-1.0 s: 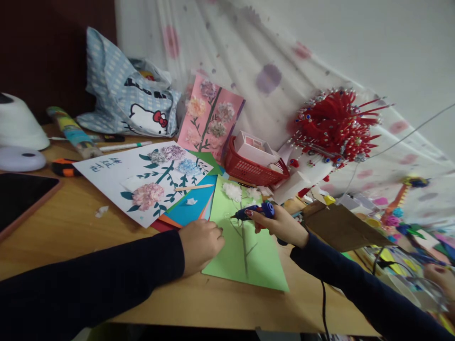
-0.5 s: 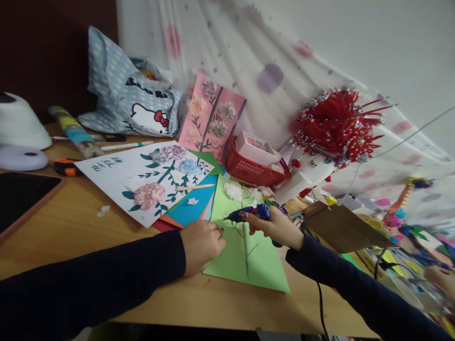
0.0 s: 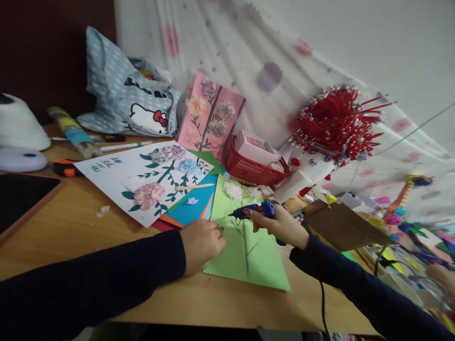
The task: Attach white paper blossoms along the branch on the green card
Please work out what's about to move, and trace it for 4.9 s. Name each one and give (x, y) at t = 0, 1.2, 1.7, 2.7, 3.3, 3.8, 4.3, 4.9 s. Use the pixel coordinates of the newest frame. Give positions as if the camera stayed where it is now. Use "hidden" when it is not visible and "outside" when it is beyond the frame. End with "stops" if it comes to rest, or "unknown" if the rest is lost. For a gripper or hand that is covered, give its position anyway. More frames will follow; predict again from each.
blue hot glue gun: (254, 211) (258, 211) (263, 208) (256, 208) (257, 210) (257, 213) (260, 214) (263, 214)

